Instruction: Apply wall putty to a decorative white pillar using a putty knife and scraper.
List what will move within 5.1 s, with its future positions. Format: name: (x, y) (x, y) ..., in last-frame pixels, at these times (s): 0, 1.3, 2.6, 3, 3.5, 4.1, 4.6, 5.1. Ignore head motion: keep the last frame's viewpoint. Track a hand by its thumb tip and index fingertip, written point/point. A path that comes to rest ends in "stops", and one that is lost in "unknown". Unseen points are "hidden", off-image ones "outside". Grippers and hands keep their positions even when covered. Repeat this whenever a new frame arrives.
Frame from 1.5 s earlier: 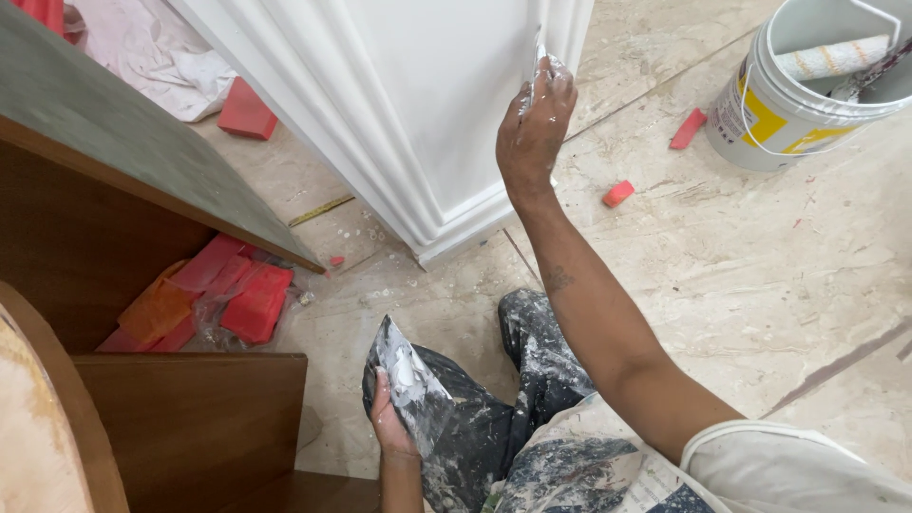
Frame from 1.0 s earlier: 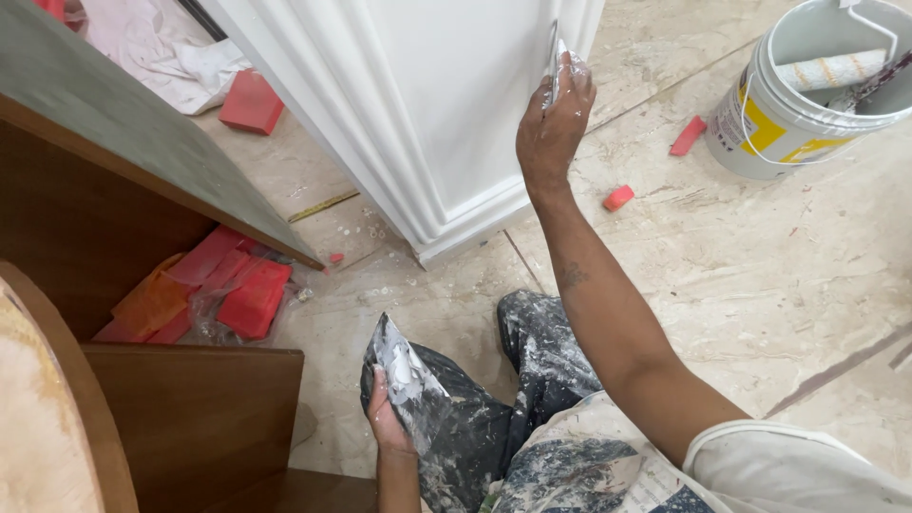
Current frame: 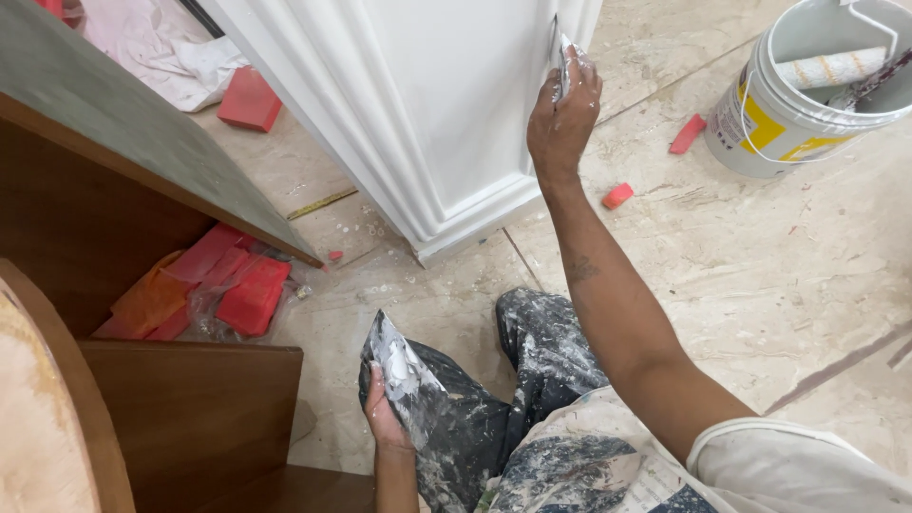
small metal putty knife: (560, 51) (585, 51) (519, 374) (543, 214) (544, 83) (566, 50) (582, 34) (582, 69)
wide metal scraper with putty: (402, 365) (384, 369) (483, 370) (415, 368) (409, 366) (402, 378) (400, 369) (400, 362)
left hand: (374, 364)/(393, 343) (355, 367)/(369, 344) (454, 339)/(483, 330) (380, 348)/(409, 330) (371, 360)/(395, 335) (363, 369)/(391, 342) (363, 364)/(390, 338) (360, 358)/(389, 332)
right hand: (555, 73)/(567, 48) (614, 75)/(588, 75) (528, 383)/(514, 375) (580, 204)/(552, 201) (588, 89)/(554, 97) (609, 30)/(568, 60) outside/(593, 40) (672, 42)/(598, 75)

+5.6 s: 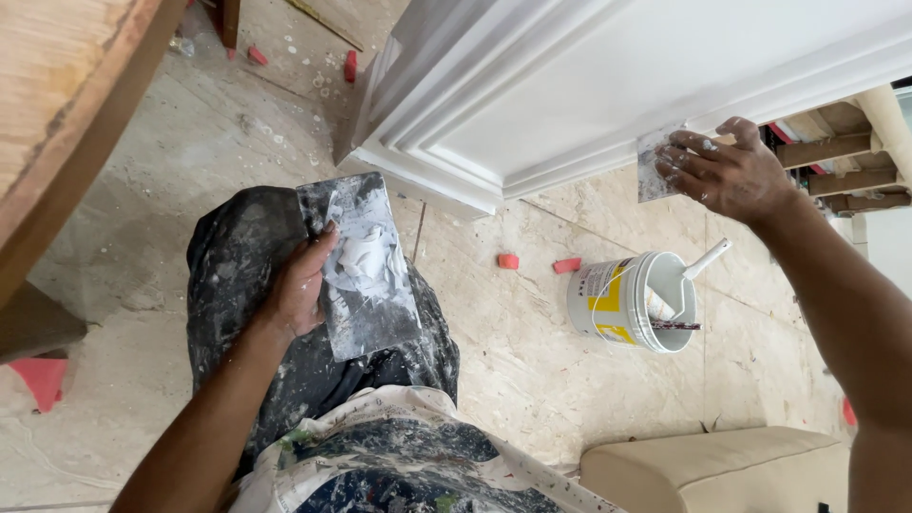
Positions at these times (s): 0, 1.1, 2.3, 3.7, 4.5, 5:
small metal putty knife: (665, 161) (578, 267) (615, 151) (415, 320) (602, 165) (512, 287)
wide metal scraper with putty: (362, 265) (388, 289) (306, 328) (367, 310) (306, 311) (323, 317)
left hand: (331, 230)/(368, 225) (367, 247)/(405, 257) (276, 296)/(307, 293) (350, 275)/(384, 274) (277, 271)/(315, 275) (299, 278)/(335, 284)
right hand: (695, 172)/(664, 168) (567, 275)/(573, 262) (606, 159)/(616, 151) (416, 345)/(405, 330) (586, 197)/(589, 175) (542, 301)/(505, 286)

